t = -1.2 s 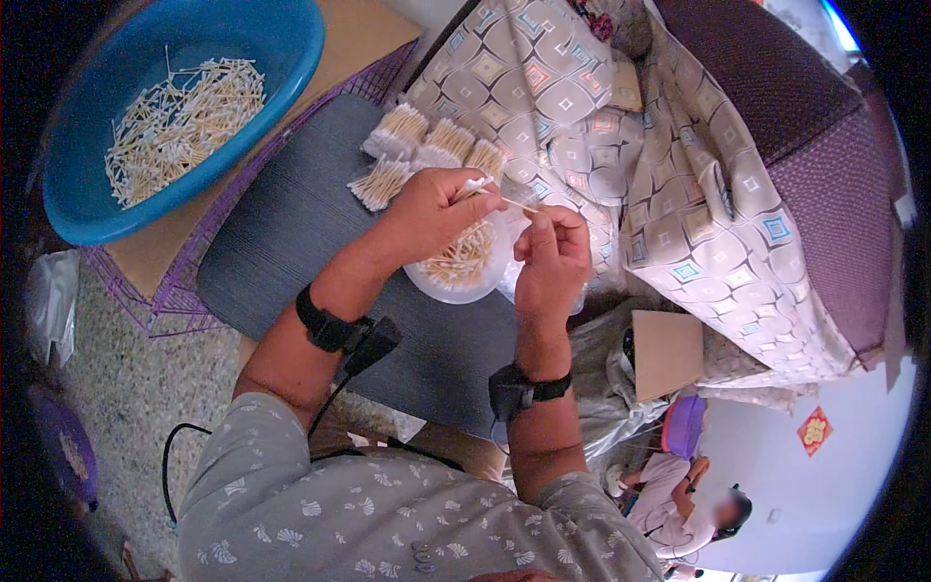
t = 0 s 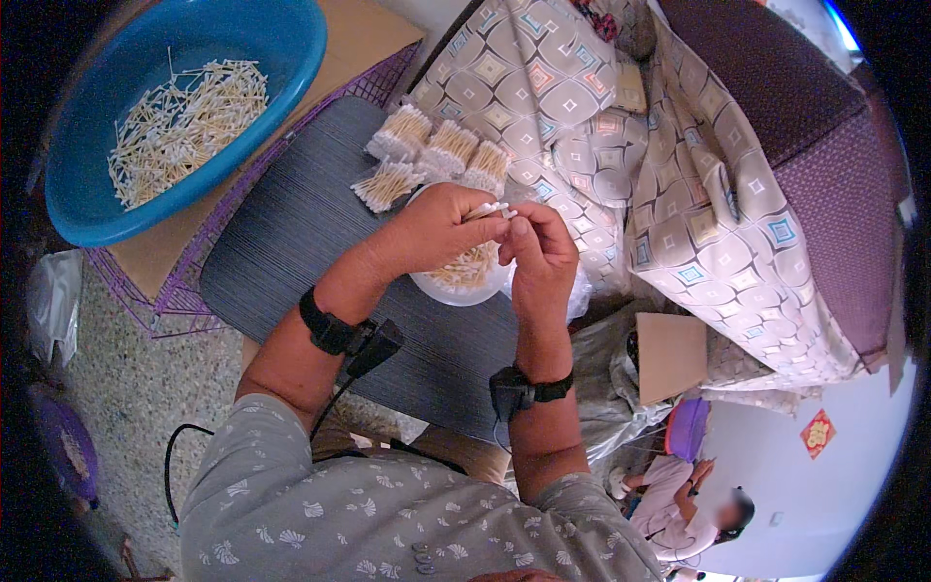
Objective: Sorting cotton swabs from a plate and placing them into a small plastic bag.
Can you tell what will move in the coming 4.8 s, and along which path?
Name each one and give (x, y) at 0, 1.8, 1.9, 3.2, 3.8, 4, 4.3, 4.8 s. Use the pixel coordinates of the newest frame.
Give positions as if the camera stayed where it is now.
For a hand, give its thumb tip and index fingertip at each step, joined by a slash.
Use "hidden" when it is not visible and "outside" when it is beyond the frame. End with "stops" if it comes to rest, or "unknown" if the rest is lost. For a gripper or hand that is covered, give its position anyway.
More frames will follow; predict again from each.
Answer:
translucent plastic bowl of cotton swabs: (463, 256) (463, 256) (463, 256) (451, 240) (445, 230) (448, 237) (456, 289) (450, 296)
small bunch of cotton swabs: (487, 211) (491, 203) (489, 201) (440, 153) (389, 196) (388, 209) (398, 260) (387, 264)
left hand: (504, 229)/(493, 238) (496, 217)/(490, 231) (495, 216)/(489, 230) (462, 168)/(468, 168) (399, 215)/(382, 186) (395, 228)/(378, 196) (406, 282)/(394, 250) (405, 280)/(391, 250)
right hand: (520, 217)/(513, 208) (519, 268)/(517, 261) (524, 267)/(521, 259) (485, 278)/(492, 266) (482, 268)/(483, 258) (491, 269)/(491, 258) (518, 299)/(517, 288) (474, 276)/(478, 272)

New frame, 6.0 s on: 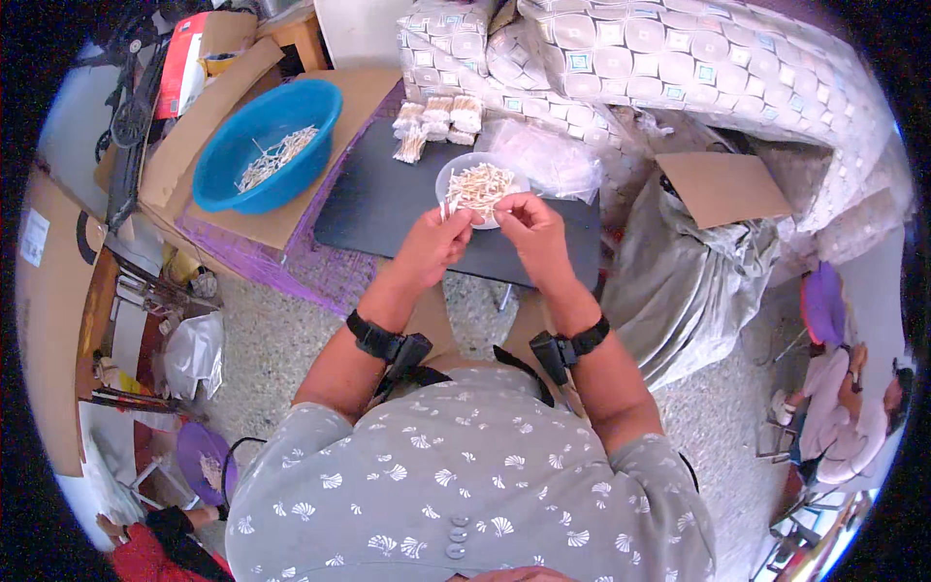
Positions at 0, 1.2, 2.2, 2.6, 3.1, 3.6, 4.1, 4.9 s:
small bunch of cotton swabs: (447, 212) (441, 236) (450, 254) (441, 242) (443, 228) (438, 230) (441, 234) (461, 239)
single cotton swab: hidden hidden hidden (500, 160) (487, 209) (469, 237) hidden hidden
left hand: (467, 209)/(476, 225) (451, 223)/(465, 233) (460, 255)/(471, 266) (454, 241)/(466, 252) (460, 225)/(475, 235) (464, 224)/(466, 228) (439, 217)/(452, 225) (481, 245)/(479, 253)
right hand: (500, 216)/(500, 212) (505, 249)/(506, 243) (495, 182)/(499, 178) (495, 165)/(496, 160) (483, 212)/(483, 211) (471, 244)/(473, 242) (484, 240)/(480, 235) (476, 236)/(472, 221)

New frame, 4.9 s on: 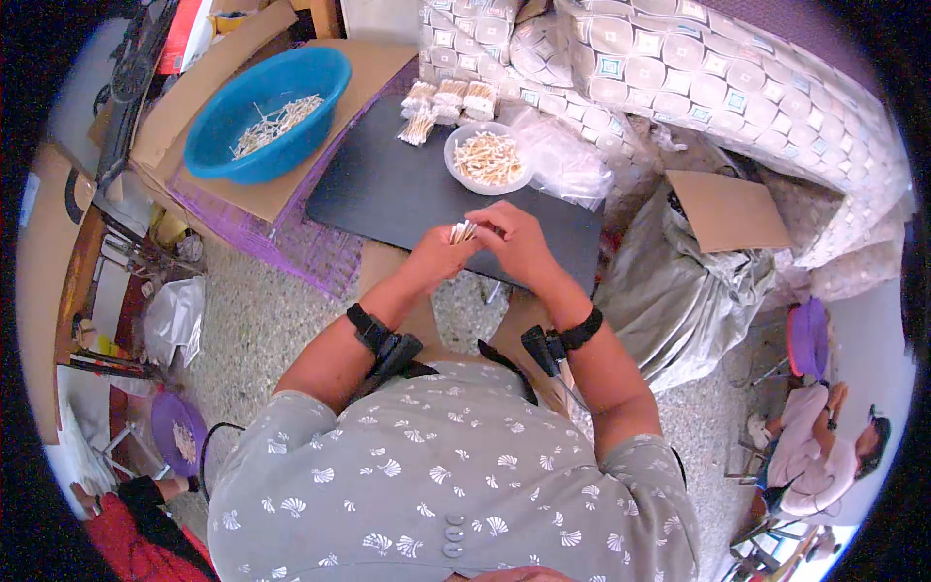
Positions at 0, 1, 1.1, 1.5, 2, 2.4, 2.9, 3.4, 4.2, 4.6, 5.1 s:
small bunch of cotton swabs: (461, 233) (473, 248) (473, 247) (489, 236) (497, 238) (497, 243) (496, 242) (495, 241) (516, 224) (502, 204) (496, 201)
small clear bag partly filled with swabs: (417, 127) (417, 127) (417, 127) (417, 127) (417, 127) (417, 127) (417, 127) (415, 132) (454, 220) (468, 229) (470, 225)
left hand: (481, 241)/(478, 249) (473, 263)/(470, 259) (472, 256)/(467, 264) (473, 242)/(468, 251) (406, 110)/(412, 93) (418, 106)/(421, 105) (414, 108)/(420, 105) (414, 107)/(412, 107) (448, 206)/(445, 199) (469, 216)/(473, 209) (470, 214)/(471, 207)
right hand: (478, 232)/(474, 216) (478, 246)/(478, 245) (482, 244)/(482, 243) (484, 235)/(480, 233) (500, 237)/(499, 235) (500, 243)/(498, 241) (499, 243)/(497, 241) (498, 241)/(496, 241) (521, 224)/(517, 225) (501, 206)/(504, 201) (495, 206)/(495, 199)

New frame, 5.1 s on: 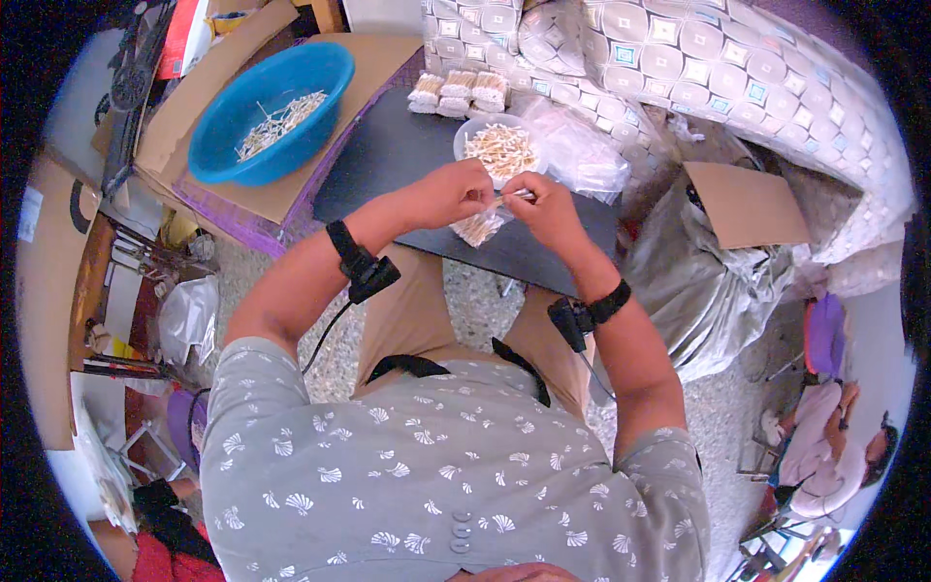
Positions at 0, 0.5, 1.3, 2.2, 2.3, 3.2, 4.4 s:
small bunch of cotton swabs: (509, 196) (486, 193) hidden hidden hidden hidden hidden
small clear bag partly filled with swabs: (482, 223) (469, 224) (457, 229) (454, 208) (442, 200) (432, 191) (425, 151)
left hand: (482, 211)/(483, 203) (464, 212)/(463, 205) (454, 217)/(453, 207) (443, 191)/(444, 186) (438, 185)/(435, 178) (424, 180)/(425, 172) (425, 125)/(429, 121)
right hand: (508, 201)/(508, 194) (479, 202)/(479, 191) (469, 207)/(467, 194) (481, 196)/(477, 184) (488, 202)/(486, 190) (526, 218)/(533, 199) (525, 220)/(529, 202)

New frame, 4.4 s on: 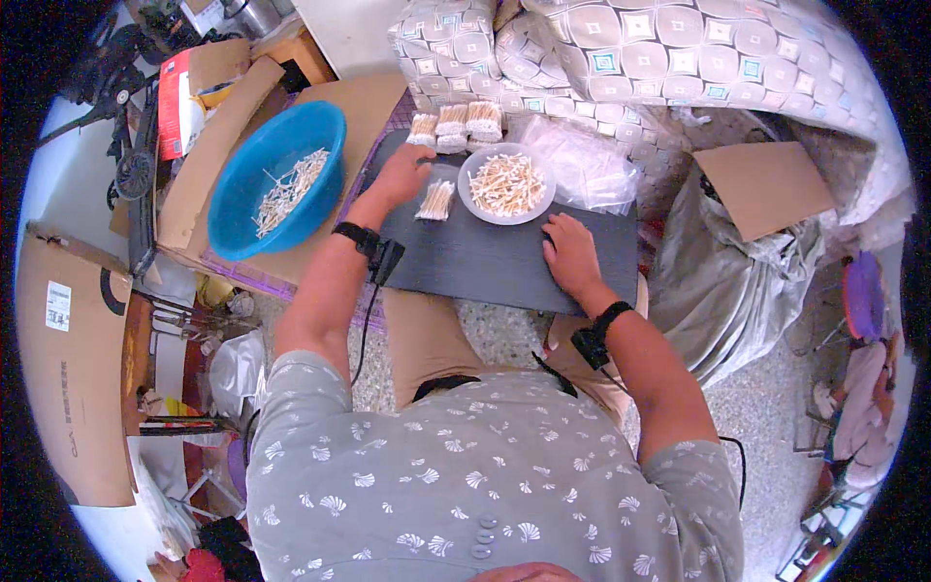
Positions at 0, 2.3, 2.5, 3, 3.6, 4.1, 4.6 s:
left hand: (430, 168)/(433, 162) (490, 243)/(483, 213) (490, 243)/(480, 211) (492, 248)/(483, 218) (493, 252)/(485, 218) (490, 250)/(481, 222) (487, 254)/(481, 225)
right hand: (545, 246)/(546, 227) (465, 281)/(461, 245) (464, 273)/(459, 234) (467, 222)/(461, 199) (481, 176)/(481, 160) (471, 178)/(472, 167) (460, 186)/(461, 171)

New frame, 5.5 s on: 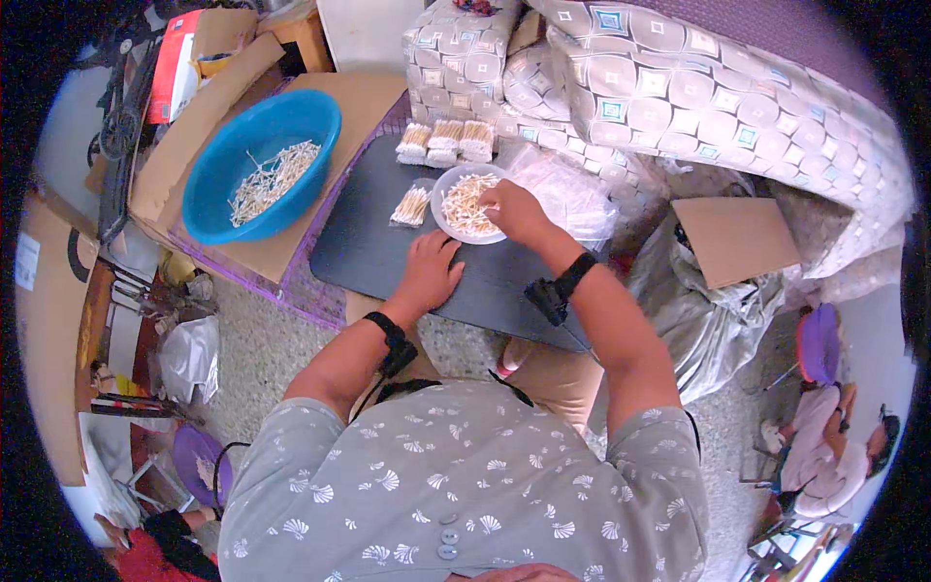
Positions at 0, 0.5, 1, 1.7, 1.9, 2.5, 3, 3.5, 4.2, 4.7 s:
single cotton swab: hidden hidden (512, 238) (488, 261) (486, 264) (490, 272) (472, 254) (457, 251) stops
single cotton swab: hidden hidden hidden hidden hidden hidden hidden hidden (531, 187) (497, 236)
left hand: (460, 268)/(458, 243) (460, 270)/(458, 245) (459, 264)/(457, 241) (477, 263)/(476, 257) (475, 263)/(477, 260) (488, 278)/(484, 274) (475, 261)/(476, 255) (462, 251)/(464, 247) (470, 257)/(473, 253) (475, 255)/(472, 246)
right hand: (486, 210)/(483, 204) (491, 209)/(493, 205) (510, 249)/(514, 244) (500, 270)/(503, 265) (497, 271)/(499, 266) (498, 272)/(499, 265) (518, 239)/(520, 232) (506, 205)/(509, 196) (520, 188)/(523, 183) (504, 242)/(508, 238)

